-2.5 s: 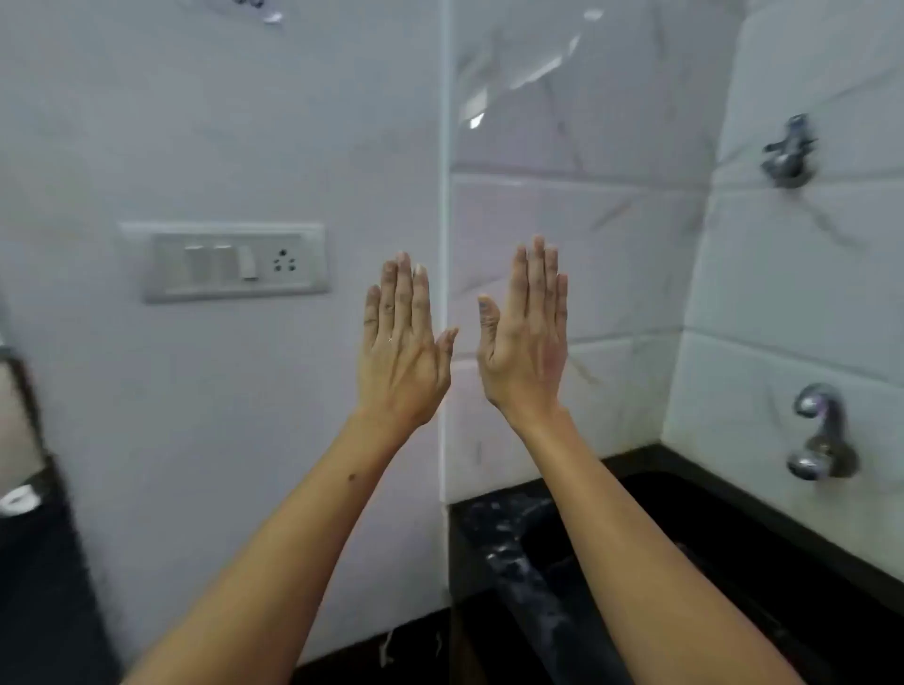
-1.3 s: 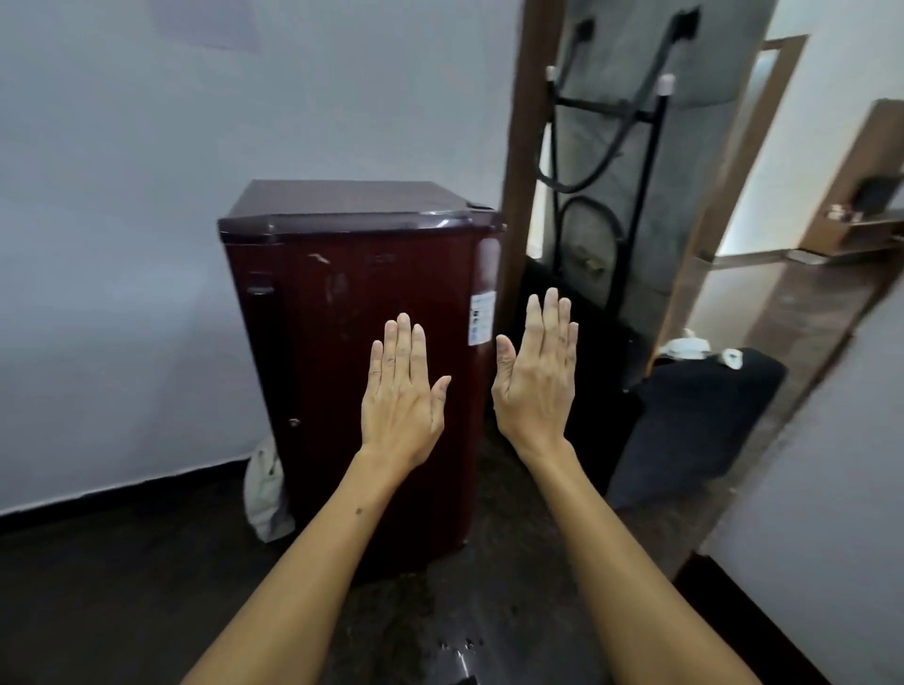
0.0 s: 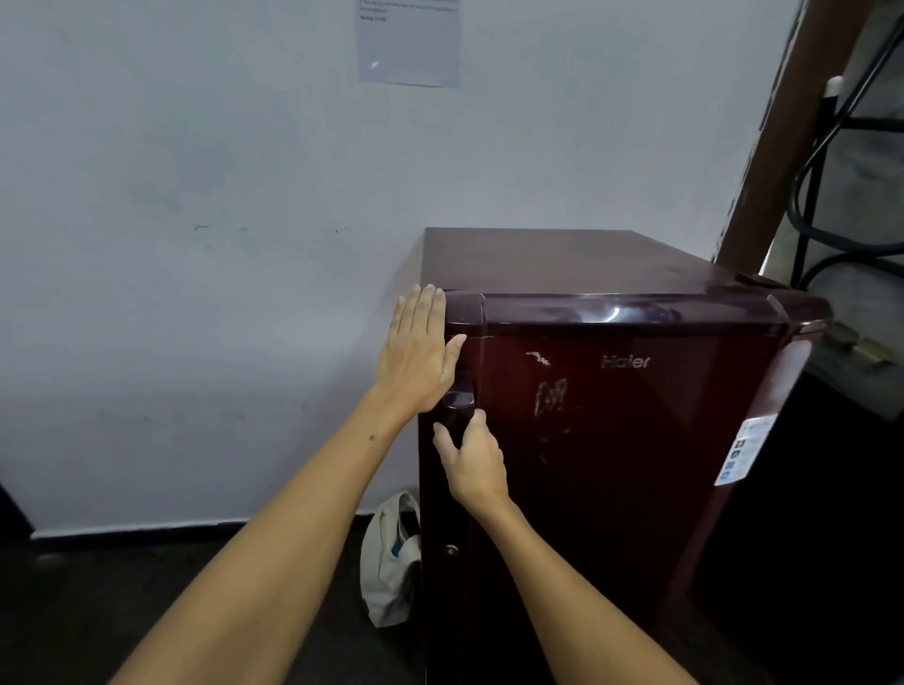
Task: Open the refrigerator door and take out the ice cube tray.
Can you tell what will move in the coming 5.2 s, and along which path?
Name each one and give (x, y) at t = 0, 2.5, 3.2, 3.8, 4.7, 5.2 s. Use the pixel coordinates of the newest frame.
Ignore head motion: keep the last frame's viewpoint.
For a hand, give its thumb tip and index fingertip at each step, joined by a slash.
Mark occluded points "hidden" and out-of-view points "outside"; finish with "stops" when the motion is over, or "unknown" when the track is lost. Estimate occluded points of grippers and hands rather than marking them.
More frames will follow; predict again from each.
maroon refrigerator door: (593, 487) (778, 447) stops
left hand: (461, 332)/(437, 295) outside/(885, 558) outside outside (502, 343)/(483, 336) (491, 343)/(486, 345)
right hand: (437, 420)/(459, 427) outside outside outside (600, 328)/(595, 336) (590, 347)/(591, 346)

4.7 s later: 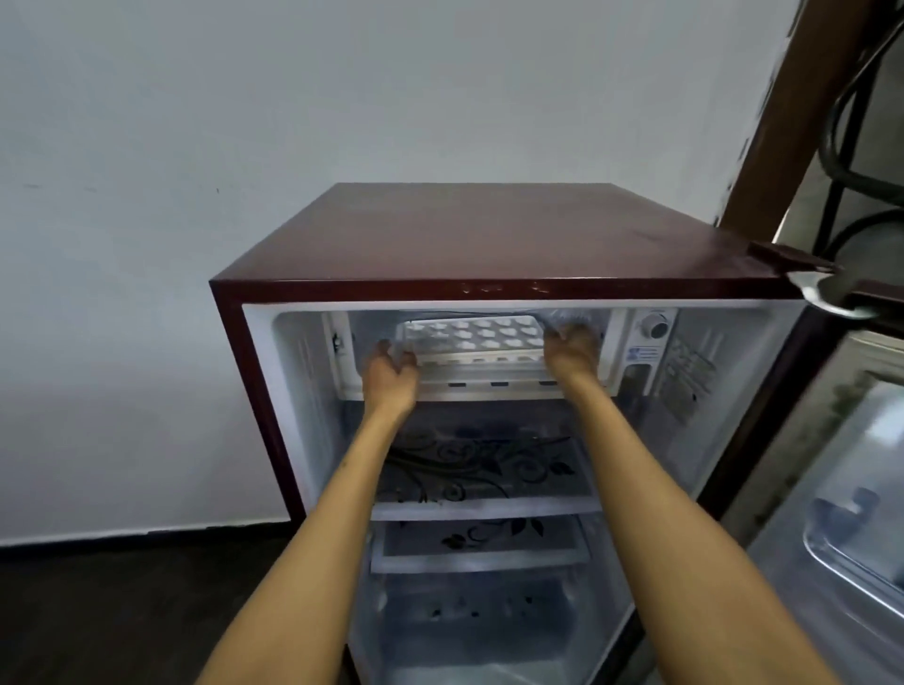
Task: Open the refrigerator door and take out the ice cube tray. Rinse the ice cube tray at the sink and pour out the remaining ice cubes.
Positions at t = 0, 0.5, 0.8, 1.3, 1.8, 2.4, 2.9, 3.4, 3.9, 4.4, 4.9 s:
white ice cube tray: (472, 336) (468, 338) (474, 343) (554, 481) outside hidden hidden hidden hidden hidden hidden
left hand: (405, 348)/(385, 336) (402, 344)/(400, 345) (390, 344)/(401, 340) (405, 479)/(400, 456) outside unknown
right hand: (550, 323)/(545, 333) (541, 346)/(545, 343) (556, 358)/(565, 350) (693, 559)/(688, 513) unknown

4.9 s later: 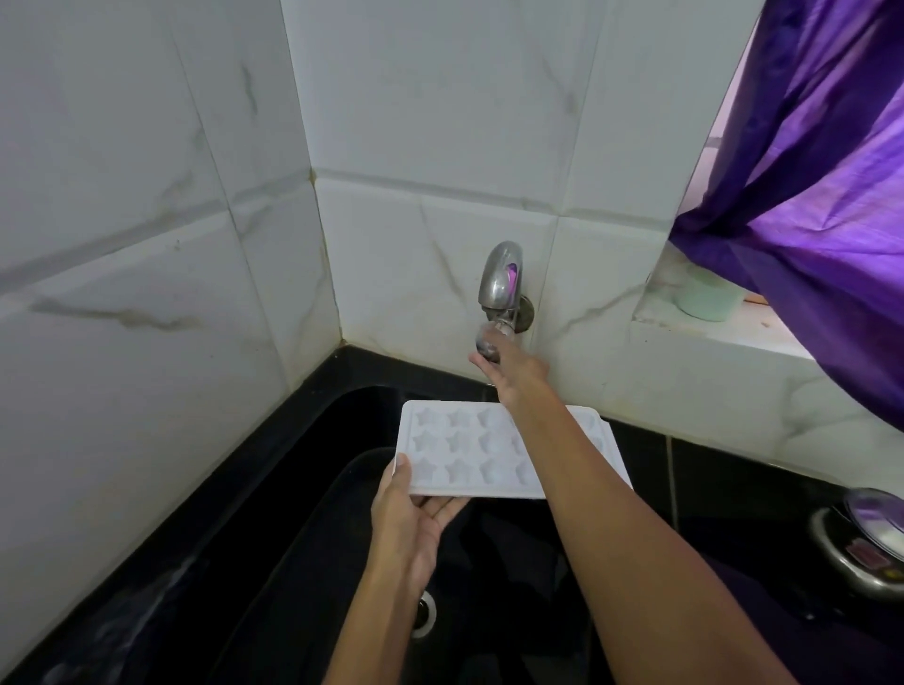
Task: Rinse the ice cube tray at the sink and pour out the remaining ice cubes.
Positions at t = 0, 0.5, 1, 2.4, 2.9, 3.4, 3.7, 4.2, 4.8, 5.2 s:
white ice cube tray: (506, 451) (523, 443) (498, 481) (489, 505) (451, 515) (492, 538) (509, 530) (554, 508) (492, 499) (448, 502)
left hand: (405, 454)/(426, 443) (426, 448)/(447, 441) (402, 495)/(418, 482) (405, 501)/(427, 491) (371, 501)/(403, 522) (376, 521)/(401, 525) (407, 516)/(423, 523) (456, 488)/(464, 487) (402, 489)/(400, 486) (350, 498)/(354, 493)
right hand: (474, 329)/(491, 345) (416, 429)/(431, 393) (411, 485)/(438, 433) (456, 489)/(498, 457) (505, 526)/(503, 489) (518, 511)/(567, 481) (565, 494)/(599, 486) (664, 539)/(654, 526) (603, 518)/(598, 504) (558, 509)/(553, 495)

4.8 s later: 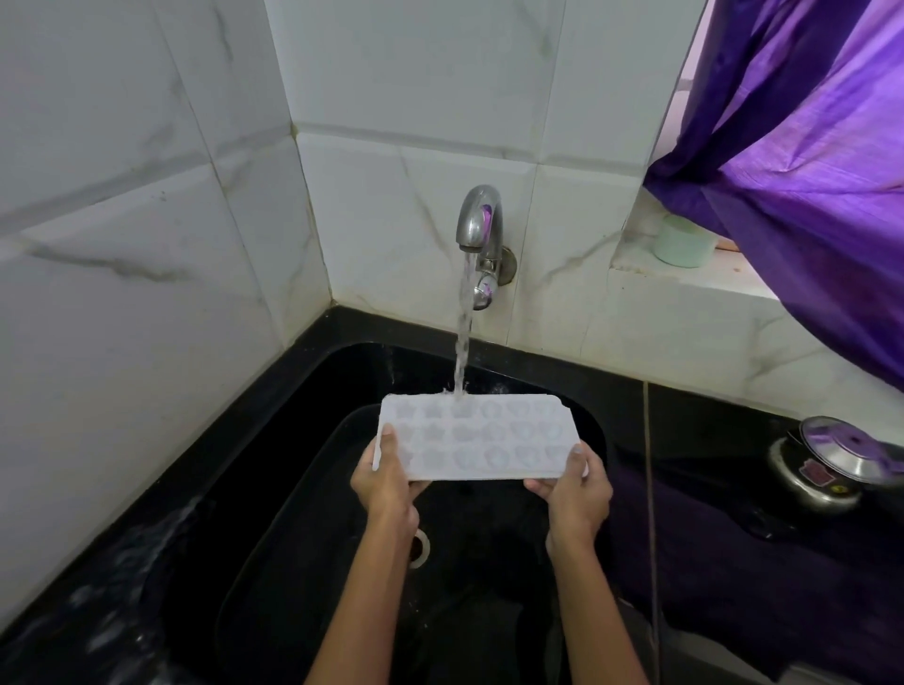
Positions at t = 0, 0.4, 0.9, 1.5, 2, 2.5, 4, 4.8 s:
white ice cube tray: (477, 436) (436, 440) (389, 432) (420, 417) (444, 425) (444, 443) (461, 593) (466, 608)
left hand: (392, 428)/(391, 428) (344, 437)/(348, 435) (292, 439)/(303, 437) (329, 423)/(337, 420) (357, 423)/(368, 422) (342, 440)/(356, 439) (316, 613)/(367, 606) (316, 625)/(368, 626)
right hand: (579, 449)/(575, 439) (538, 442)/(534, 432) (490, 420)/(483, 413) (482, 299)/(500, 306) (475, 274)/(475, 289) (506, 328)/(507, 363) (588, 552)/(535, 514) (585, 561)/(540, 533)

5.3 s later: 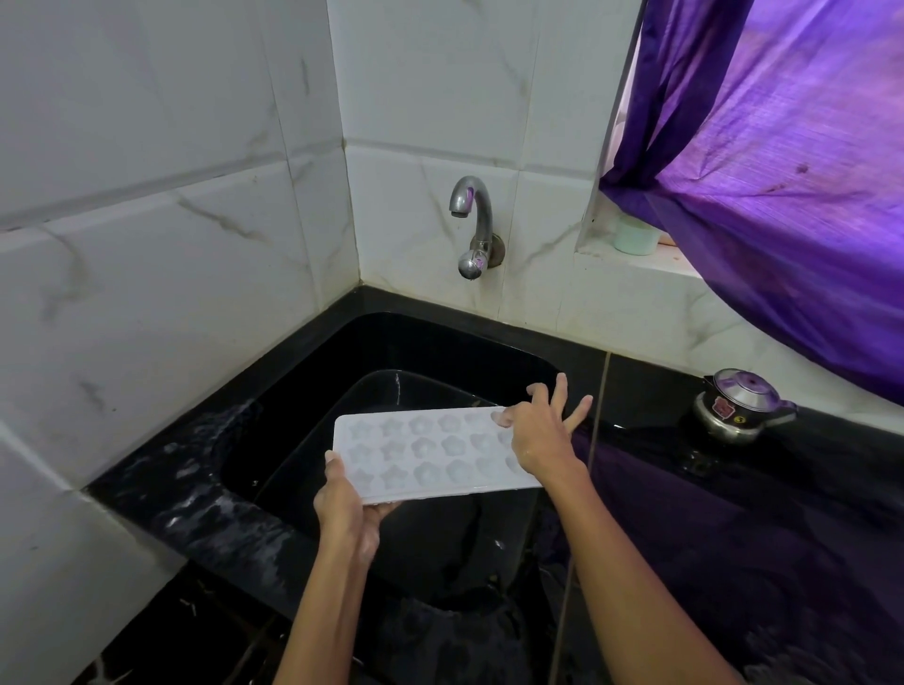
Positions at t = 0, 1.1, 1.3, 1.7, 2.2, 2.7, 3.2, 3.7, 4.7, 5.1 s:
right hand: (535, 440)/(505, 425) (520, 427)/(479, 421) (518, 425)/(480, 415) (515, 429)/(480, 425) (517, 434)/(482, 431) (507, 421)/(470, 398) (493, 430)/(444, 414) (492, 435)/(446, 424) (496, 434)/(446, 413) (495, 432)/(445, 411)

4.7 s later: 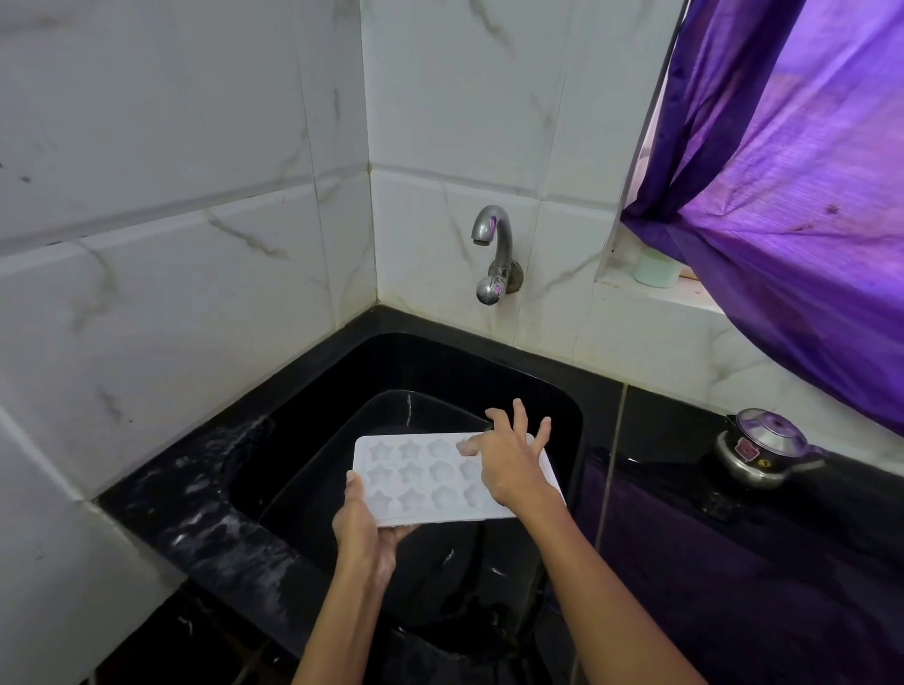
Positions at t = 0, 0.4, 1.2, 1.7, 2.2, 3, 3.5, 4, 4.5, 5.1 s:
white ice cube tray: (456, 477) (455, 475) (459, 475) (458, 475) (457, 475) (453, 475) (453, 471) (450, 475) (435, 473) (419, 468)
left hand: (360, 468)/(389, 473) (359, 467)/(389, 472) (358, 467)/(389, 472) (357, 471)/(388, 475) (356, 467)/(387, 472) (349, 470)/(380, 472) (349, 467)/(382, 469) (346, 468)/(378, 470) (334, 467)/(366, 472) (319, 466)/(350, 467)
right hand: (510, 466)/(459, 441) (509, 464)/(458, 439) (485, 461)/(434, 440) (477, 463)/(430, 436) (452, 456)/(406, 434) (437, 460)/(405, 444) (413, 457)/(367, 440) (403, 462)/(371, 443) (455, 440)/(408, 414) (538, 479)/(489, 444)

